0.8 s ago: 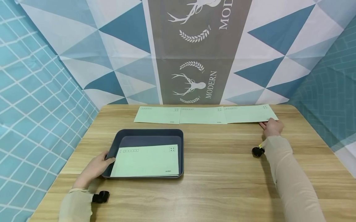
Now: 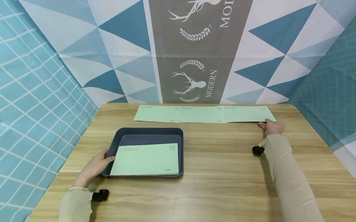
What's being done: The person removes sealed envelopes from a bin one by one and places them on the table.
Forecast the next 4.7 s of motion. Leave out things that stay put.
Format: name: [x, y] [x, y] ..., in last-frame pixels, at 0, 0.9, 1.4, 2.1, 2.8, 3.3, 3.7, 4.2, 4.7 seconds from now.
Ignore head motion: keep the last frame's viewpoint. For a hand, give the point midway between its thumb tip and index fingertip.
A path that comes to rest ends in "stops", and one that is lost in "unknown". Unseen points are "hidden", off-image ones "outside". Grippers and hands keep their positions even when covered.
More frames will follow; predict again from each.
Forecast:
right hand: [268, 121] [266, 120] [267, 120] [250, 110] [204, 121] [177, 133] [168, 147] [167, 154] [168, 155]

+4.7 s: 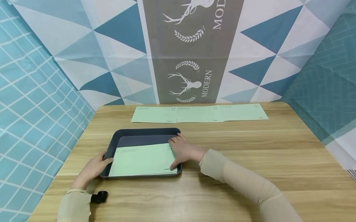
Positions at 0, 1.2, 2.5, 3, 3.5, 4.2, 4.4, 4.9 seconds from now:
light green envelope: [144, 160] [144, 156] [143, 162] [142, 164] [144, 155] [165, 132] [174, 127] [196, 120]
right hand: [165, 155] [164, 154] [164, 166] [167, 170] [166, 152] [188, 132] [197, 128] [219, 124]

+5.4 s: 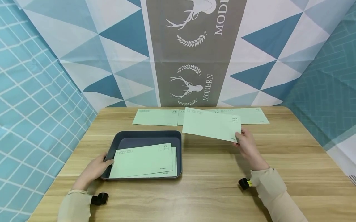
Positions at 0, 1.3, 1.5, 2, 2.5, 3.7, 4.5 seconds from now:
light green envelope: [212, 125] [207, 135] stops
right hand: [235, 130] [227, 140] [227, 141] [227, 140] [229, 140] [228, 140] [207, 142]

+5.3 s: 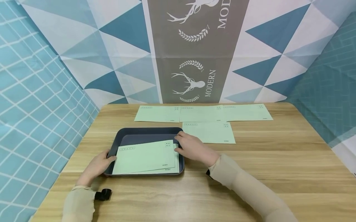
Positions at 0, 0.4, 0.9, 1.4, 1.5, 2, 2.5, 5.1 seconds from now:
right hand: [171, 145] [165, 151] [164, 153] [164, 153] [164, 152] [165, 149] [166, 149] [168, 142]

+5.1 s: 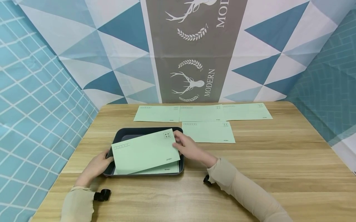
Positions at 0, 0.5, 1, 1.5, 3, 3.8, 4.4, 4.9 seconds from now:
light green envelope: [145, 151] [150, 150] [154, 144] [164, 131] [218, 105] [235, 104] [249, 114] [255, 118]
right hand: [167, 142] [174, 136] [179, 133] [190, 124] [242, 106] [262, 105] [276, 114] [282, 118]

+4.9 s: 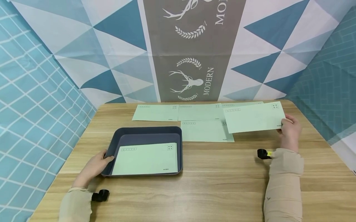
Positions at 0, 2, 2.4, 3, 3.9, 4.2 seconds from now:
light green envelope: [255, 117] hidden [260, 130] [258, 130] stops

